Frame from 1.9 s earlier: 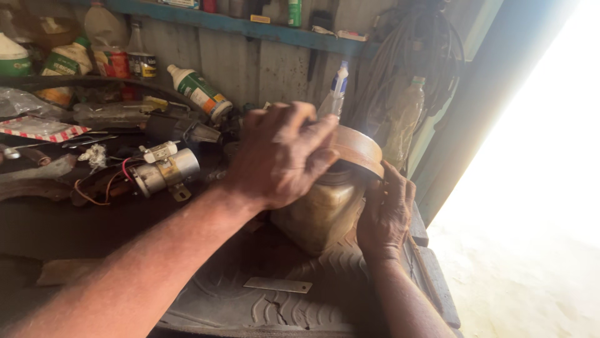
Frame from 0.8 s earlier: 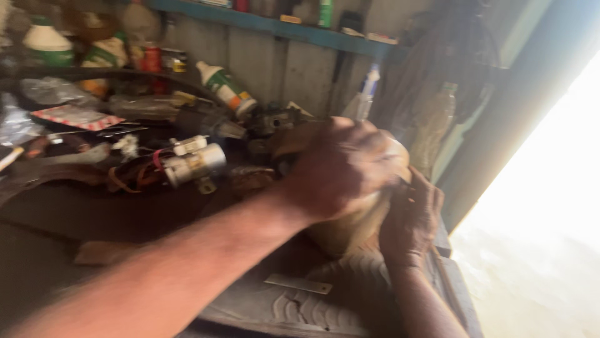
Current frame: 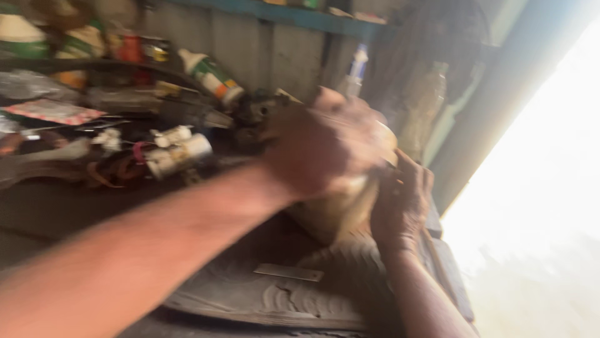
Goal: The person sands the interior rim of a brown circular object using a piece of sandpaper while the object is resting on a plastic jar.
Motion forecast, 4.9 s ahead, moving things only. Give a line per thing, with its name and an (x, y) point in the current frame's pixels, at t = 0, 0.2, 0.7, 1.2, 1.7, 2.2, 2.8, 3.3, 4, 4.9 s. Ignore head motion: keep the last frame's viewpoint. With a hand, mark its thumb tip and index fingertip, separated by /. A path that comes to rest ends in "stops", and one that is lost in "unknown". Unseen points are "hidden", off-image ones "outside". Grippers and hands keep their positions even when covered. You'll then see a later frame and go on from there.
small brown piece of sandpaper: hidden (341, 139) (308, 132) (324, 149) (325, 145) (333, 143) (313, 139) (269, 134) (321, 140) (313, 139)
left hand: (375, 163)/(373, 156) (344, 144)/(344, 127) (305, 144)/(301, 120) (328, 162)/(328, 135) (321, 158)/(321, 136) (328, 155)/(328, 135) (311, 149)/(310, 129) (270, 133)/(270, 122) (316, 151)/(316, 136) (310, 152)/(309, 128)

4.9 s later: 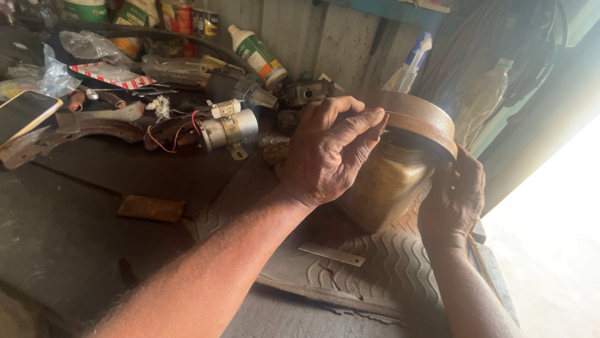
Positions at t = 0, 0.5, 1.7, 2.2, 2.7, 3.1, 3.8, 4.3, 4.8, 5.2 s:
small brown piece of sandpaper: (383, 122) (382, 123) (362, 117) (388, 118) (359, 113) (389, 131) (391, 113) hidden hidden hidden
left hand: (377, 136)/(380, 111) (376, 136)/(379, 110) (356, 132)/(357, 111) (384, 131)/(387, 107) (364, 123)/(362, 98) (388, 151)/(386, 119) (384, 125)/(383, 112) (379, 104)/(375, 101) (334, 95)/(336, 109) (326, 100)/(333, 110)
right hand: (447, 159)/(454, 147) (446, 158)/(454, 147) (446, 159)/(455, 148) (433, 153)/(463, 129) (434, 157)/(459, 128) (429, 158)/(454, 129) (431, 154)/(459, 126) (434, 153)/(463, 129) (438, 156)/(467, 125) (434, 154)/(461, 128)

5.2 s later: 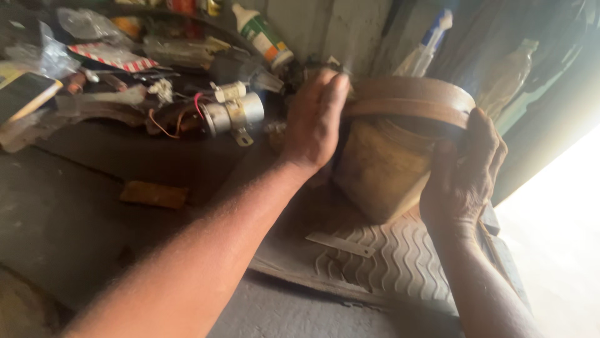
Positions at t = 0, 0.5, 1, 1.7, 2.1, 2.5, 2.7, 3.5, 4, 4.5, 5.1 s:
small brown piece of sandpaper: hidden hidden hidden hidden (421, 95) (403, 105) (404, 110) (403, 116) (381, 107) (358, 97) (340, 101)
left hand: (334, 81)/(341, 93) (322, 81)/(329, 93) (308, 91)/(313, 101) (403, 90)/(397, 79) (413, 97)/(412, 86) (393, 112)/(396, 97) (385, 123)/(399, 103) (401, 141)/(398, 109) (380, 128)/(371, 105) (356, 113)/(350, 96) (343, 113)/(338, 94)

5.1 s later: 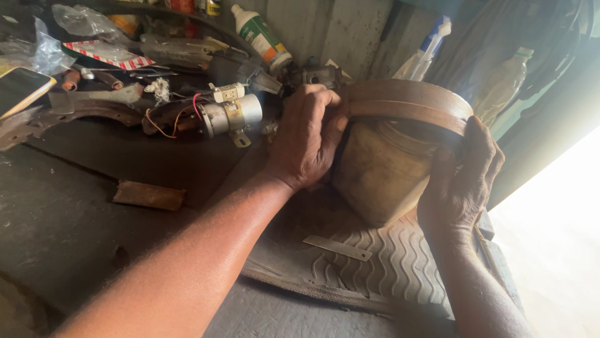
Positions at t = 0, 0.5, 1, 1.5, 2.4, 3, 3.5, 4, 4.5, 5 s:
small brown piece of sandpaper: (341, 105) (403, 93) hidden hidden (479, 147) (475, 143) (472, 139) (472, 137) (477, 141) (472, 134)
left hand: (344, 118)/(338, 98) (401, 114)/(393, 84) (430, 140)/(427, 116) (394, 145)/(390, 81) (396, 153)/(388, 82) (394, 155)/(389, 84) stops
right hand: (447, 151)/(478, 120) (452, 147)/(491, 117) (454, 133)/(434, 115) (547, 133)/(534, 127) (489, 148)/(487, 144) (486, 145)/(485, 141) (486, 140)/(486, 137) (485, 135)/(483, 133) stops

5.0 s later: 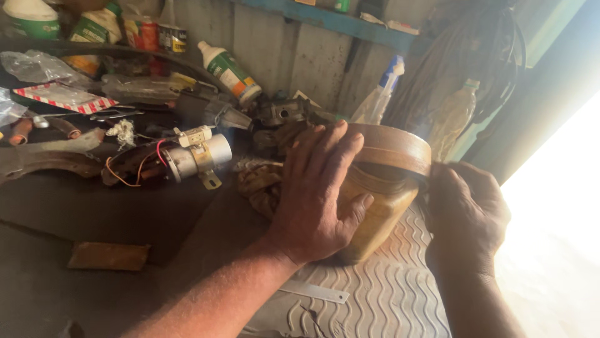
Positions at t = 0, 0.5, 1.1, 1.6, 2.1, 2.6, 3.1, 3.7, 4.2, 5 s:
small brown piece of sandpaper: (434, 171) (430, 171) (427, 172) (437, 172) (432, 159) (441, 159) (441, 159) (434, 153) (442, 159) (443, 162)
left hand: (365, 198)/(354, 136) (369, 199)/(357, 136) (368, 200)/(357, 137) (366, 195)/(356, 134) (372, 187)/(359, 131) (369, 183)/(359, 133) stops
right hand: (446, 172)/(444, 170) (447, 173)/(446, 169) (443, 172)/(442, 169) (445, 167)/(441, 164) (445, 163)/(446, 160) (444, 158)/(450, 154) (453, 157)/(450, 152) (449, 161)/(446, 156) (455, 159)/(451, 157) (449, 159)/(447, 156)

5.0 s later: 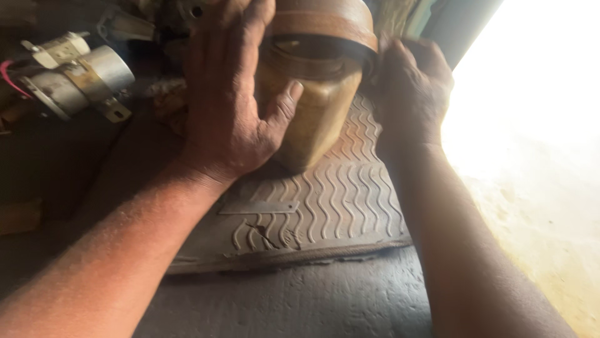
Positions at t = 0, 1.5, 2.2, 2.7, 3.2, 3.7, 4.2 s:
small brown piece of sandpaper: (383, 47) (388, 66) (384, 80) (381, 86) (386, 71) (385, 63) (385, 62)
right hand: (390, 39)/(388, 38) (395, 55)/(391, 59) (391, 67)/(382, 71) (388, 75)/(378, 78) (394, 66)/(380, 70) (394, 61)/(380, 67) (398, 45)/(385, 50)

